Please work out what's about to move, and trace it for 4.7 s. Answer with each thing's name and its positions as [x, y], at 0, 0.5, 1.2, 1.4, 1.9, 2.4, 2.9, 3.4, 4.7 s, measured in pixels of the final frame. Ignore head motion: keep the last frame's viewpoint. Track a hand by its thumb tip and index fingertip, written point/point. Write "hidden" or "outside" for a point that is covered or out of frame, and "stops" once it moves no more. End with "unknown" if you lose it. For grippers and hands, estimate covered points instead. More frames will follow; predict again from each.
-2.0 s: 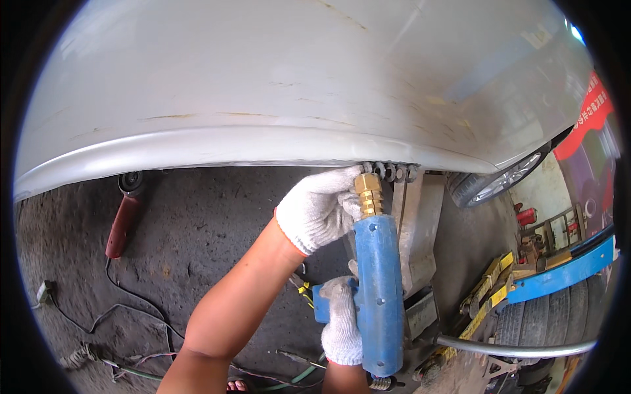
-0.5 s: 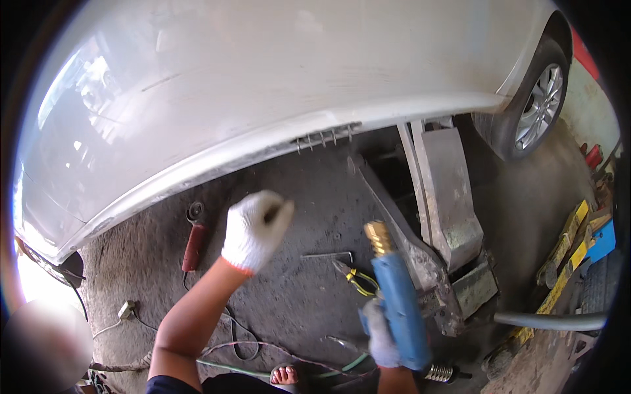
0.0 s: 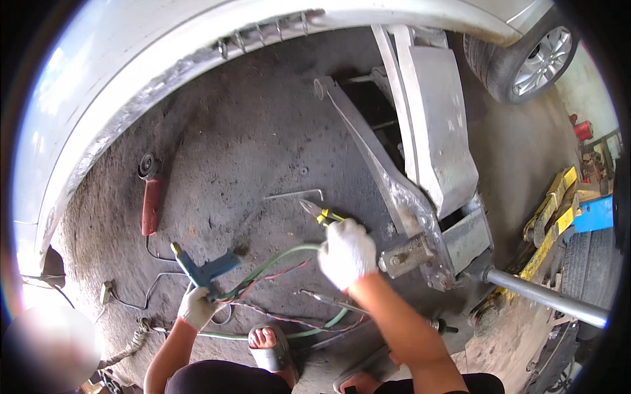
blue spot welding gun: [200, 273] [203, 280] [205, 279] [202, 280] [209, 280] [207, 280] [203, 280] [191, 282] [217, 324]
yellow and black pliers: [323, 215] [320, 210] [284, 120] [255, 141] [319, 218] [308, 227] [318, 220] [344, 211] [344, 211]
steel slide hammer: [360, 310] [360, 310] [360, 310] [360, 310] [360, 310] [360, 310] [360, 310] [360, 310] [379, 313]
small metal washer: [223, 48] [223, 48] [231, 46] [204, 61] [271, 167] [295, 201] stops
left hand: [209, 292]/[211, 280] [221, 293]/[220, 293] [245, 290]/[246, 291] [240, 290]/[242, 292] [203, 286]/[201, 288] [214, 286]/[216, 286] [205, 282]/[210, 281] [201, 290]/[199, 279] [241, 341]/[235, 337]
right hand: [322, 255]/[332, 249] [325, 237]/[327, 232] [256, 209]/[246, 173] [244, 247]/[226, 218] [322, 237]/[327, 231] [319, 249]/[319, 242] [322, 239]/[324, 232] [302, 260]/[303, 247] [384, 317]/[395, 315]

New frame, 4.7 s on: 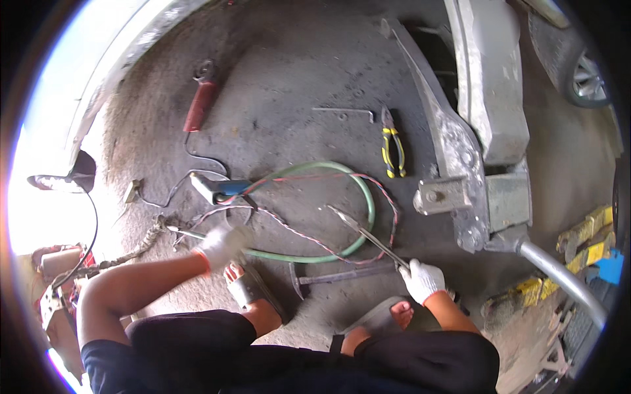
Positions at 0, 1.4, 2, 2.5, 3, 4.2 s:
L-shaped metal rod: [344, 110] [317, 6] outside outside outside outside
steel slide hammer: [399, 261] [430, 277] [423, 280] [425, 280] [448, 291] [367, 112]
left hand: [248, 246]/[244, 242] [263, 31]/[267, 29] outside outside outside [392, 241]/[389, 242]
right hand: [403, 269]/[415, 272] [427, 289]/[434, 288] [419, 285]/[426, 287] [419, 285]/[431, 289] [430, 288]/[440, 290] [350, 147]/[358, 152]

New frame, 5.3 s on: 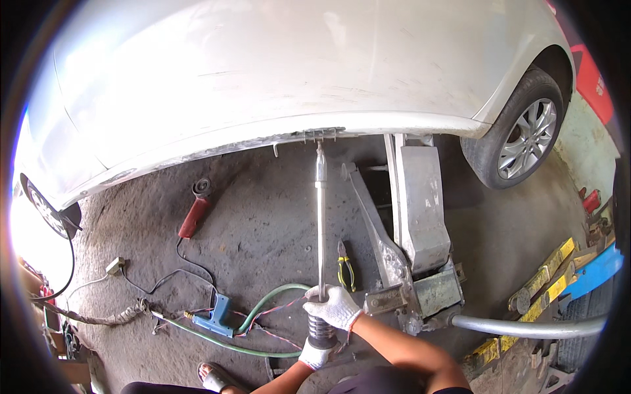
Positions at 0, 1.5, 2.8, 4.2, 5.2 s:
yellow and black pliers: [344, 263] [344, 263] [344, 263] [342, 192] [350, 169]
L-shaped metal rod: [304, 140] [304, 140] [313, 137] hidden [284, 331]
steel slide hammer: [321, 266] [326, 265] [296, 311] stops
left hand: [341, 339]/[338, 336] [340, 338]/[339, 325] [290, 145]/[283, 135] [290, 370]/[285, 352] [278, 367]/[270, 356]
right hand: [306, 305]/[310, 297] [306, 303]/[311, 296] [301, 328]/[311, 321] [355, 227]/[336, 202] [348, 206]/[344, 192]

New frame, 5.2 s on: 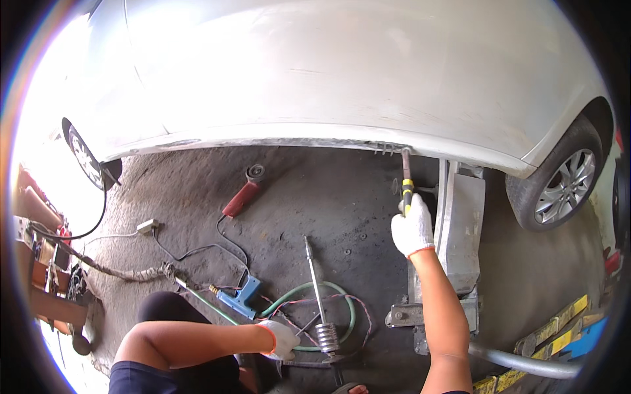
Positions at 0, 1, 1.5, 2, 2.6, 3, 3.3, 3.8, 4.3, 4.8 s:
yellow and black pliers: [407, 185] [389, 213] [388, 183] [352, 276] [381, 198] [389, 184] [370, 184] [362, 271] [371, 190] [370, 187]
small metal washer: [376, 150] [376, 150] [376, 150] [376, 150] [376, 150] [389, 149] [371, 144] hidden hidden hidden
small metal washer: [384, 151] [384, 151] [387, 149] [374, 196] [360, 240] [352, 262] [352, 262] [352, 262] hidden hidden
small metal washer: [405, 151] [378, 221] [365, 251] [365, 251] [365, 251] [365, 251] [365, 251] [365, 251] hidden hidden
left hand: [292, 357]/[287, 344] [288, 363]/[277, 354] [291, 363]/[277, 354] [287, 365]/[276, 356] stops
right hand: [400, 218]/[399, 205] [396, 245]/[383, 220] [388, 216]/[389, 206] [351, 287]/[347, 282] [390, 236]/[374, 205] [378, 214]/[377, 201] [362, 222]/[365, 209] [357, 286]/[355, 279] [377, 233]/[368, 201] [370, 228]/[364, 195]

